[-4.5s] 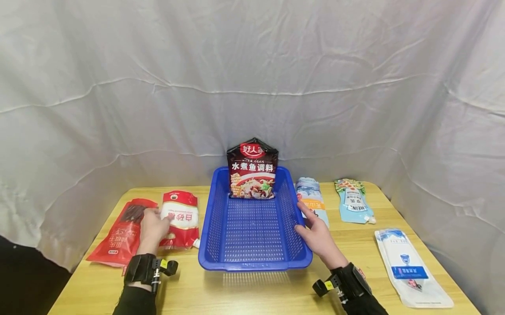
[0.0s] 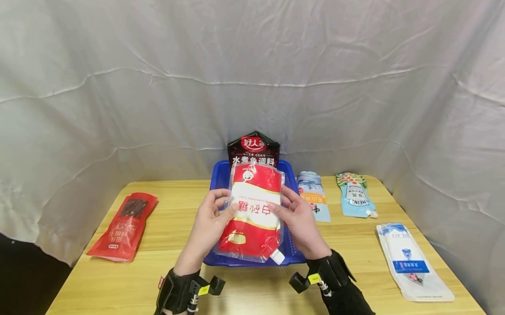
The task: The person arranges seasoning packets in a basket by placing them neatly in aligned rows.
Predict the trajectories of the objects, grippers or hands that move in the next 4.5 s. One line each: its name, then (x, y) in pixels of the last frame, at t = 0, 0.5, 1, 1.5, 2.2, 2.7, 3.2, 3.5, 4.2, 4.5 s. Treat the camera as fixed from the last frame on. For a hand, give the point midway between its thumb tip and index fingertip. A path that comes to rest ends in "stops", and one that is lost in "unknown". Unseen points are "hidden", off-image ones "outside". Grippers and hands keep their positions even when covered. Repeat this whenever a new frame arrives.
red and white spouted sugar pouch: (252, 210) (254, 217) (250, 225) (249, 224) (238, 210) (235, 203) (238, 206) (242, 210) (244, 209) (243, 203)
left hand: (236, 199) (235, 197) (238, 199) (235, 195) (218, 187) (214, 185) (214, 186) (212, 186) (214, 186) (208, 184)
right hand: (275, 193) (275, 195) (268, 201) (268, 198) (267, 197) (266, 197) (267, 200) (271, 200) (278, 194) (279, 191)

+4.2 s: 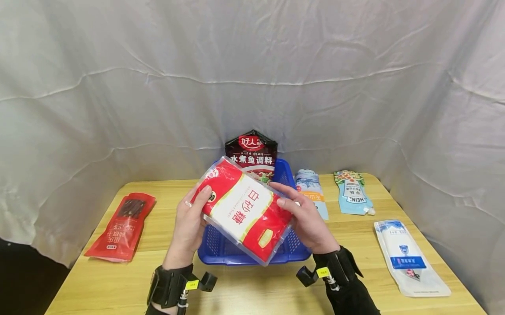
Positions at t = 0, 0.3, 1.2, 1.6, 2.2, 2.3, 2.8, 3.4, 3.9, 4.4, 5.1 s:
red and white spouted sugar pouch: (242, 208) (241, 202) (240, 199) (246, 200) (252, 211) (252, 211) (252, 208) (244, 190) (247, 193) (252, 194) (255, 205)
left hand: (211, 185) (206, 183) (208, 184) (214, 188) (222, 195) (223, 196) (221, 193) (211, 186) (215, 188) (218, 191) (227, 203)
right hand: (276, 192) (277, 190) (266, 198) (273, 198) (278, 203) (278, 204) (280, 197) (277, 189) (278, 191) (284, 190) (285, 194)

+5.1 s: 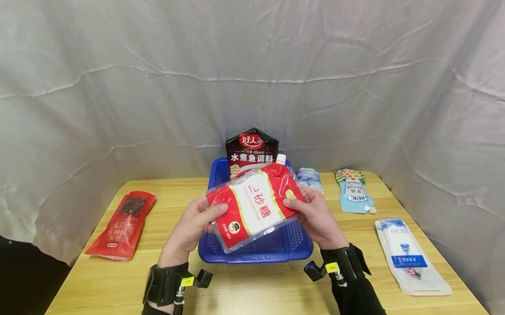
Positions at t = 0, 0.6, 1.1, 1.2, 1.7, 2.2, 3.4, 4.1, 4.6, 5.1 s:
red and white spouted sugar pouch: (256, 204) (256, 200) (257, 191) (258, 192) (260, 195) (264, 197) (258, 204) (253, 193) (253, 197) (252, 204)
left hand: (228, 202) (226, 195) (226, 191) (228, 191) (234, 195) (230, 194) (239, 204) (234, 196) (234, 200) (235, 201)
right hand: (286, 192) (295, 182) (285, 185) (280, 189) (277, 193) (280, 192) (273, 197) (266, 198) (268, 199) (268, 203)

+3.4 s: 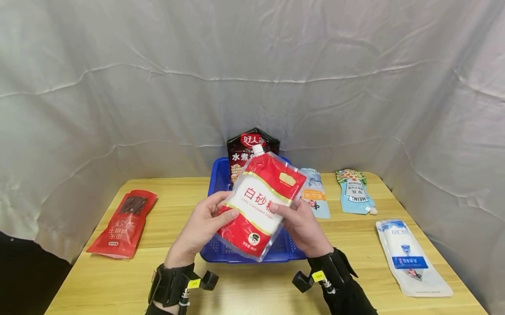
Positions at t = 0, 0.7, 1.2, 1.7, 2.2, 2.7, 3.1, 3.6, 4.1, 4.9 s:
red and white spouted sugar pouch: (260, 204) (254, 193) (254, 197) (253, 203) (250, 208) (251, 207) (253, 209) (255, 221) (255, 219) (261, 181)
left hand: (241, 204) (235, 196) (235, 199) (236, 201) (238, 201) (238, 201) (242, 204) (245, 212) (243, 212) (210, 202)
right hand: (274, 197) (267, 198) (269, 199) (269, 203) (266, 207) (272, 198) (284, 192) (281, 204) (280, 199) (278, 159)

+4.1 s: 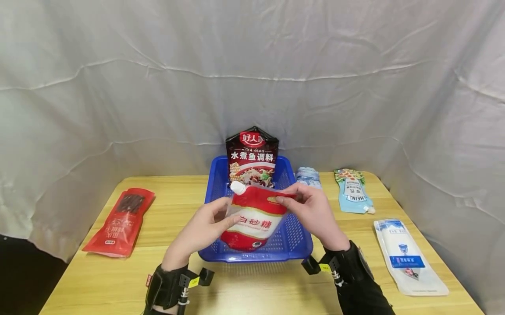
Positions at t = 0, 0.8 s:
red and white spouted sugar pouch: (254, 219) (260, 180)
left hand: (242, 211) (208, 200)
right hand: (279, 198) (277, 158)

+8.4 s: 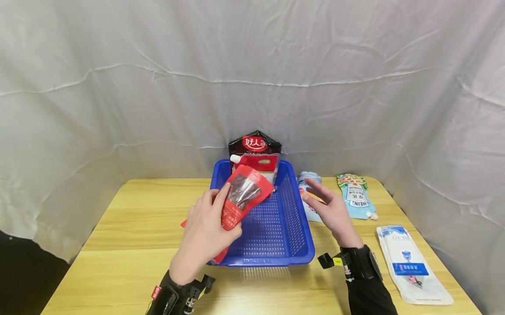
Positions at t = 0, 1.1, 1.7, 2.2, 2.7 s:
red beef jerky packet with clear window: (230, 211) (255, 229) (258, 212) (257, 205) (255, 205)
left hand: (236, 204) (262, 227) (250, 206) (227, 193) (235, 198)
right hand: (306, 188) (287, 200) (293, 194) stops

